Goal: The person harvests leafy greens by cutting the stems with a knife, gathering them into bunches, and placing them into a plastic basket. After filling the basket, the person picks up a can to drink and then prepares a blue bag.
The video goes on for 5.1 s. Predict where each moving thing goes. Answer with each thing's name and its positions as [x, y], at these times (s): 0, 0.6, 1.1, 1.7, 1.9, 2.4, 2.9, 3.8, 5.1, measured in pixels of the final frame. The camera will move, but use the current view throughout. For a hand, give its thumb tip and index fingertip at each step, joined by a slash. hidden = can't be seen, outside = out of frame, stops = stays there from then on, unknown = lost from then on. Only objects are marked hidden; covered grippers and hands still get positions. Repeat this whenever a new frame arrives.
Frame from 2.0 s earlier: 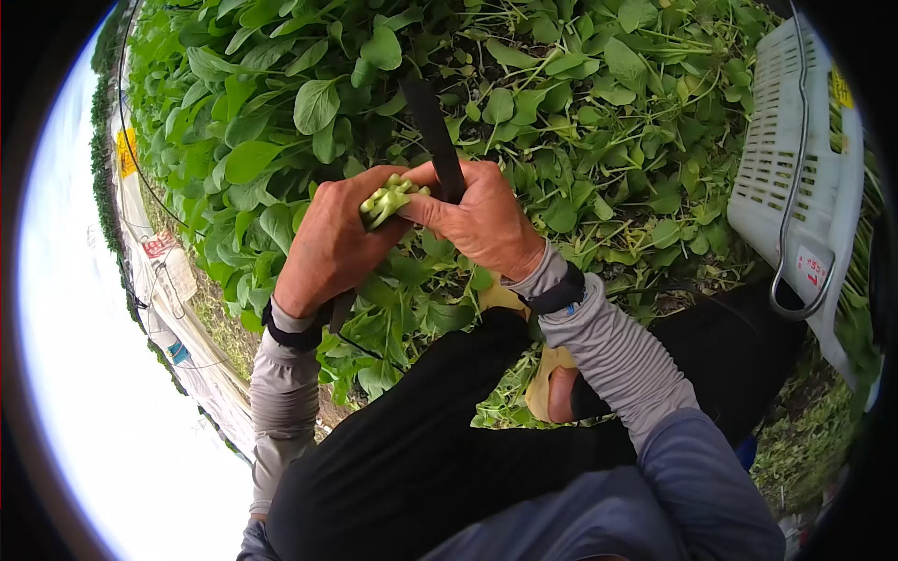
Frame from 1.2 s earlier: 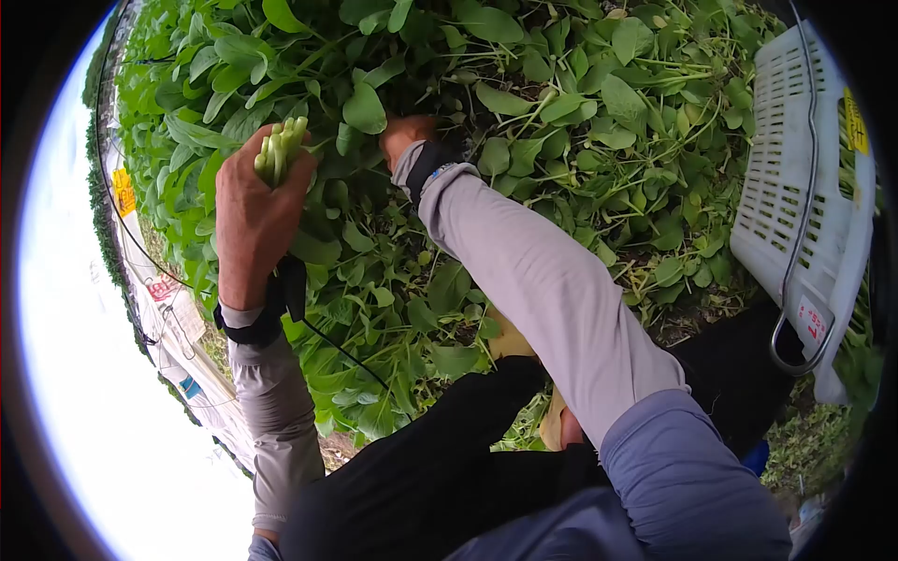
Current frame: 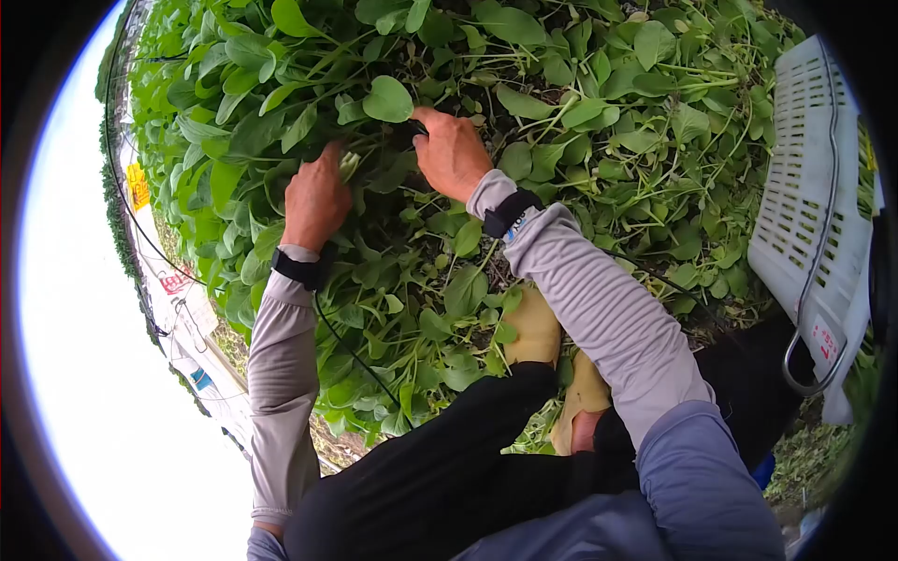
black-handled knife: hidden hidden hidden hidden [418, 173] [367, 163] [425, 182] [468, 262] [449, 216]
bunch of leafy greens: [344, 165] [317, 174] [329, 181] [329, 169] [318, 176] [249, 243] [328, 304] [418, 318] [372, 256]
left hand: [333, 187]/[336, 141] [334, 181]/[331, 166] [334, 185]/[333, 169] [329, 178]/[322, 159] [324, 183]/[312, 166] [262, 230]/[249, 214] [351, 298]/[340, 269] [459, 330]/[457, 280] [392, 250]/[391, 239]
right hand: [414, 136]/[411, 116] [411, 140]/[402, 124] [402, 152]/[398, 143] [383, 140]/[377, 132] [421, 193]/[423, 187] [387, 150]/[359, 165] [393, 279]/[376, 225] [457, 309]/[451, 283] [409, 258]/[417, 247]

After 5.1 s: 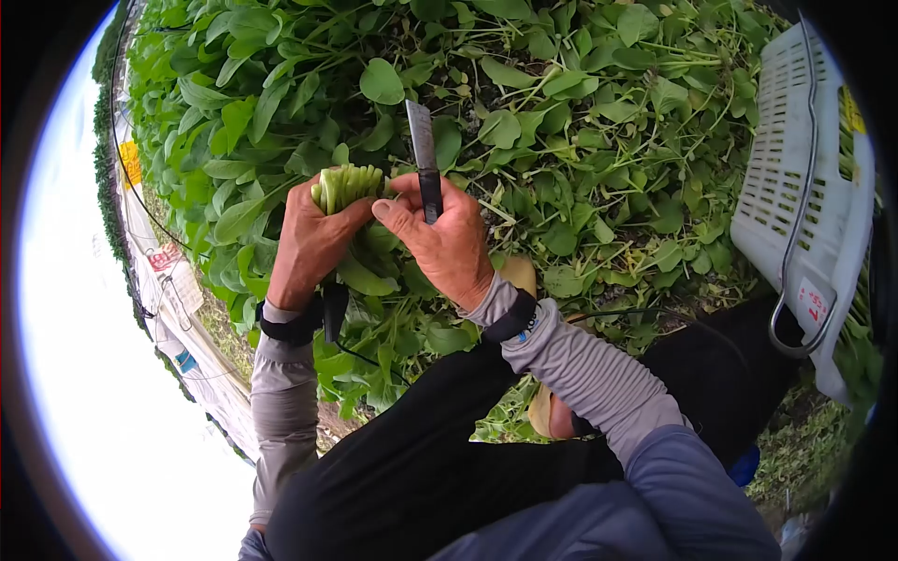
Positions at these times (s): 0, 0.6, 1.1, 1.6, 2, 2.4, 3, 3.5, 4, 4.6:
black-handled knife: [427, 165] [469, 147] [414, 146] [377, 147] [514, 135] [471, 182] [441, 156] [464, 165] [453, 161] [440, 157]
bunch of leafy greens: [351, 203] [381, 208] [326, 169] [321, 205] [263, 254] [347, 274] [354, 171] [343, 194] [338, 200] [368, 198]
left hand: [371, 199]/[371, 190] [358, 212]/[372, 165] [314, 182]/[312, 169] [321, 217]/[318, 183] [284, 252]/[280, 225] [374, 287]/[380, 232] [368, 148]/[363, 147] [354, 177]/[356, 178] [349, 187]/[348, 185] [385, 204]/[385, 186]
right hand: [386, 203]/[395, 196] [457, 176]/[462, 171] [372, 168]/[366, 140] [347, 165]/[351, 168] [475, 182]/[467, 182] [443, 234]/[435, 219] [441, 194]/[448, 182] [464, 202]/[466, 196] [355, 126]/[347, 119] [462, 174]/[458, 159]

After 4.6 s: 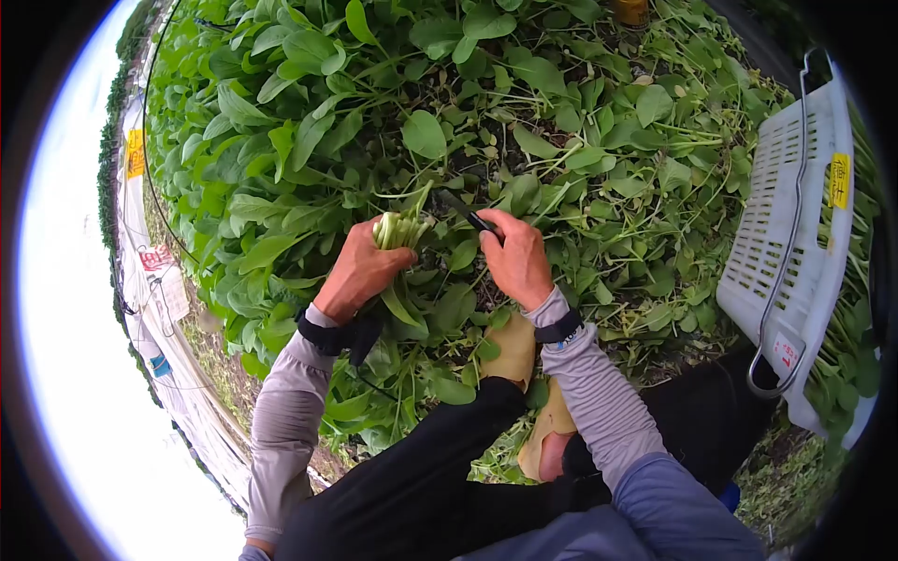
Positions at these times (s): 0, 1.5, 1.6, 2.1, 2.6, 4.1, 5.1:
black-handled knife: [467, 215] [424, 268] [416, 246] [418, 255] [443, 217] [515, 183] [452, 211]
bunch of leafy greens: [398, 245] [324, 243] [319, 244] [307, 250] [302, 299] [362, 289] [368, 288]
left hand: [414, 254]/[415, 235] [321, 259]/[319, 226] [314, 257]/[308, 231] [308, 262]/[298, 233] [312, 302]/[296, 272] [369, 304]/[368, 279] [372, 301]/[367, 273]
right hand: [487, 234]/[483, 219] [438, 287]/[431, 265] [423, 255]/[417, 233] [430, 260]/[419, 251] [431, 241]/[420, 214] [479, 204]/[475, 204] [437, 238]/[449, 251]

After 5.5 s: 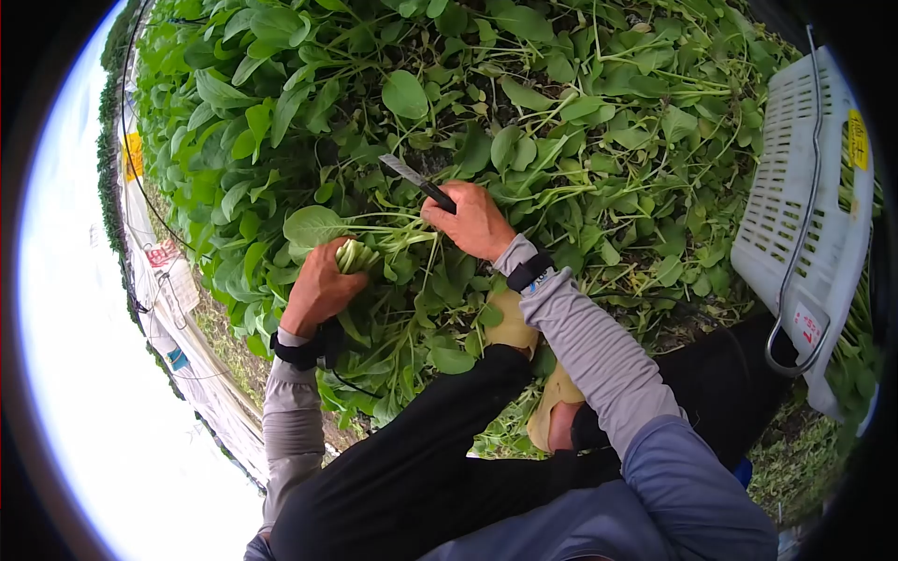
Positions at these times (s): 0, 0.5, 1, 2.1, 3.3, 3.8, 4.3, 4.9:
black-handled knife: [424, 187] [441, 180] [428, 182] [432, 218] [472, 181] [407, 278] [382, 247] [357, 215]
bunch of leafy greens: [356, 261] [345, 255] [345, 262] [377, 240] [299, 306] [318, 278] [330, 275] [319, 290]
left hand: [365, 277]/[356, 243] [358, 264]/[354, 245] [352, 281]/[349, 253] [394, 246]/[387, 228] [261, 278]/[268, 234] [328, 281]/[325, 255] [333, 278]/[332, 266] [323, 291]/[318, 275]
right hand: [426, 212]/[435, 212] [416, 218]/[429, 200] [404, 224]/[401, 216] [445, 234]/[441, 207] [459, 215]/[466, 201] [426, 288]/[426, 282] [390, 255]/[381, 236] [350, 243]/[361, 246]

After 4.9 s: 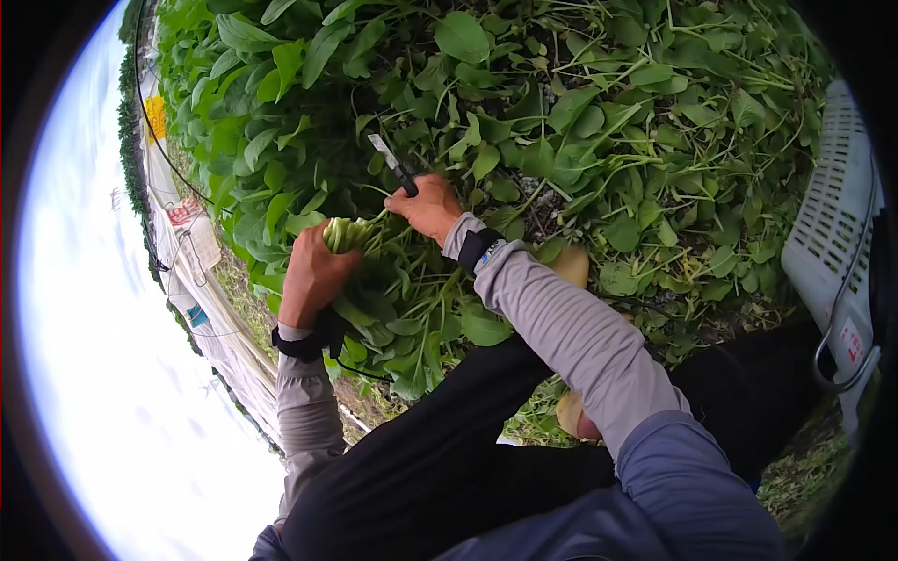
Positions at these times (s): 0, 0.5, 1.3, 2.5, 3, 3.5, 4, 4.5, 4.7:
black-handled knife: [396, 167] [472, 126] [530, 195] [446, 274] [426, 312] [453, 283] hidden hidden hidden
bunch of leafy greens: [349, 247] [309, 308] [429, 348] [400, 349] [385, 369] [399, 335] [371, 260] [379, 275] [374, 274]
left hand: [355, 248]/[349, 231] [340, 314]/[327, 245] [445, 358]/[455, 313] [412, 362]/[404, 329] [376, 376]/[379, 339] [422, 347]/[420, 302] [367, 262]/[356, 215] [375, 284]/[377, 268] [378, 282]/[378, 265]
right hand: [387, 197]/[399, 201] [472, 168]/[489, 154] [550, 229]/[550, 210] [439, 319]/[437, 304] [422, 367]/[414, 342] [439, 324]/[442, 309] [445, 261]/[438, 234] [432, 248]/[428, 240] [438, 249]/[426, 237]

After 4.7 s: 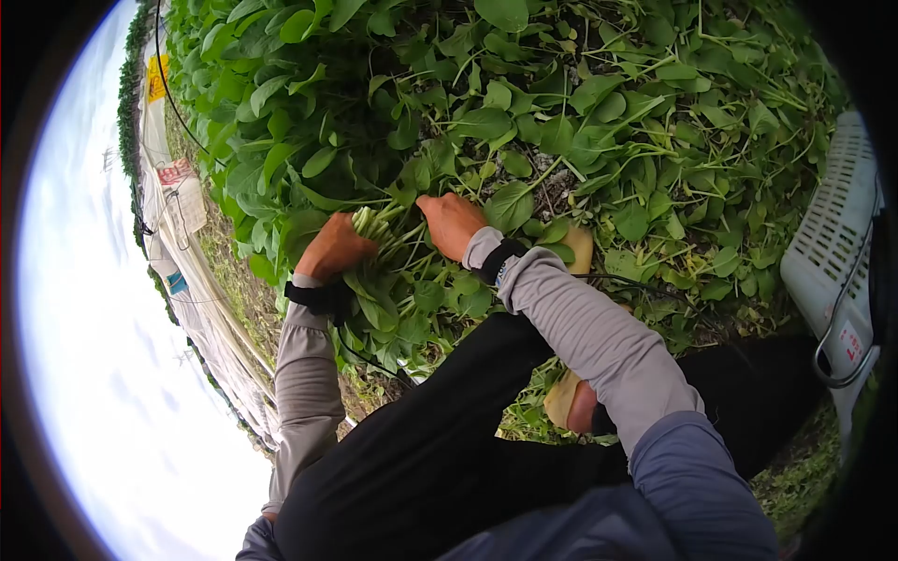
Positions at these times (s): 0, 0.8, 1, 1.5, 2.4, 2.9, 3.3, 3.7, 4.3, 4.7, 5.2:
black-handled knife: hidden [435, 139] [577, 87] [506, 134] [559, 119] [511, 116] [479, 151] [476, 178] [487, 184] [464, 199] [442, 213]
bunch of leafy greens: [370, 238] [377, 252] [366, 244] [365, 246] [376, 231] [389, 232] [381, 226] [408, 248] [351, 276] [375, 266] [350, 275]
left hand: [374, 246]/[375, 229] [381, 276]/[378, 212] [370, 260]/[366, 203] [375, 273]/[385, 215] [386, 249]/[399, 204] [406, 255]/[429, 187] [385, 235]/[400, 187] [413, 232]/[453, 179] [358, 300]/[380, 242] [374, 272]/[373, 211] [358, 288]/[365, 257]
right hand: [440, 218]/[429, 206] [455, 184]/[466, 147] [566, 117]/[582, 85] [499, 176]/[489, 145] [549, 158]/[556, 128] [465, 170]/[469, 161] [431, 234]/[448, 210] [446, 230]/[451, 192] [492, 207]/[504, 200] [454, 250]/[442, 224] [450, 242]/[447, 220]

